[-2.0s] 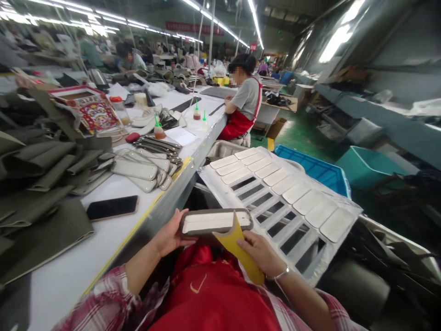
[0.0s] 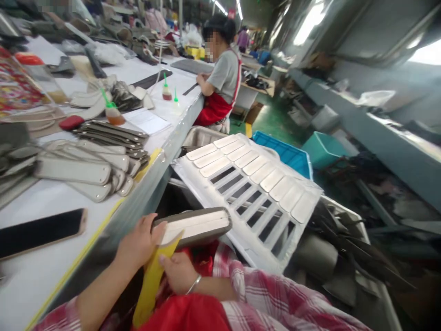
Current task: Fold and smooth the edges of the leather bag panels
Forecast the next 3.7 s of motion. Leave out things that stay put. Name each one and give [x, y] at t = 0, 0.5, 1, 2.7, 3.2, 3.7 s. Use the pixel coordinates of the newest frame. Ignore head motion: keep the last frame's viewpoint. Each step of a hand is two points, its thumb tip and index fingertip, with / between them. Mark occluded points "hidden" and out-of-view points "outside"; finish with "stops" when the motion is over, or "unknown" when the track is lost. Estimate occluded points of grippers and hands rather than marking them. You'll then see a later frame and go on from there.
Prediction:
olive leather bag with white base insert: [192, 228] [202, 228] [202, 227] [196, 232] stops
yellow plastic scraper: [154, 274] hidden hidden [247, 194] [261, 203] [260, 241]
left hand: [167, 224]/[164, 217] [178, 221]/[175, 213] [182, 222]/[176, 208] [214, 240]/[213, 215] [165, 237]/[163, 219] [158, 223]/[166, 218]

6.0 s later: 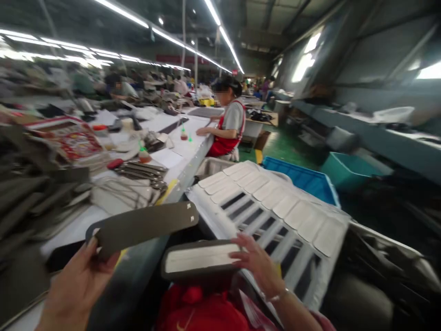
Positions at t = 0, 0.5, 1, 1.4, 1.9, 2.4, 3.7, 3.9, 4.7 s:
olive oval leather panel with metal studs: [143, 225] [202, 257] [206, 256] [209, 254] [207, 253] [211, 253] [206, 254] stops
right hand: [254, 242]/[244, 240] [246, 250]/[249, 261] [242, 246]/[247, 257] [240, 247]/[247, 258] [238, 246]/[246, 257] [244, 249]/[248, 257] [244, 249]/[250, 256] [243, 248]/[249, 257] [235, 247]/[246, 256]

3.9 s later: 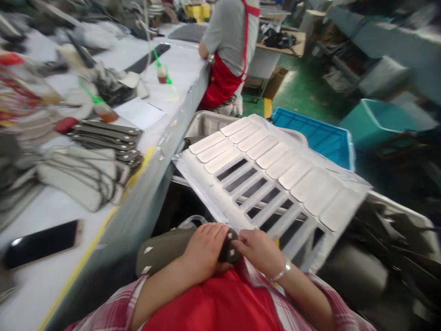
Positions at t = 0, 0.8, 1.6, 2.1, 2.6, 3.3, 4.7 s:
olive oval leather panel with metal studs: [189, 249] [185, 251] [182, 253] [176, 253] [172, 250] [168, 252] [182, 253]
left hand: [230, 265]/[229, 230] [133, 255]/[130, 268] [131, 257]/[128, 268] [130, 257]/[126, 268] [129, 256]/[126, 258] [129, 258]/[129, 247] [170, 272]/[167, 239]
right hand: [236, 240]/[243, 250] [226, 241]/[239, 250] [223, 240]/[238, 243] [140, 282]/[142, 239] [138, 281]/[140, 238] [133, 275]/[137, 243] [194, 274]/[193, 235]

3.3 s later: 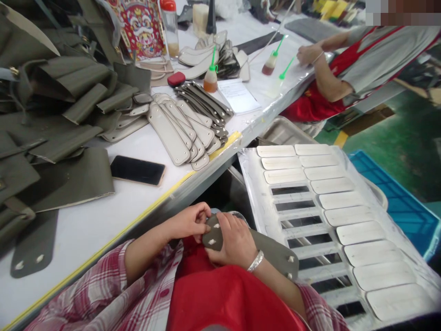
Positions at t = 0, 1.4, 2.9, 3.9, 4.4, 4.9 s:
olive oval leather panel with metal studs: [249, 246] [254, 252] [258, 255] [259, 255] [256, 256] [258, 260]
left hand: [211, 229]/[209, 218] [239, 263]/[244, 232] [286, 280]/[291, 253] [253, 281]/[262, 258] [227, 272]/[233, 246] [220, 281]/[233, 262]
right hand: [208, 244]/[215, 218] [263, 280]/[267, 242] [330, 282]/[304, 260] [302, 283]/[305, 260] [285, 289]/[284, 267] [277, 297]/[268, 281]

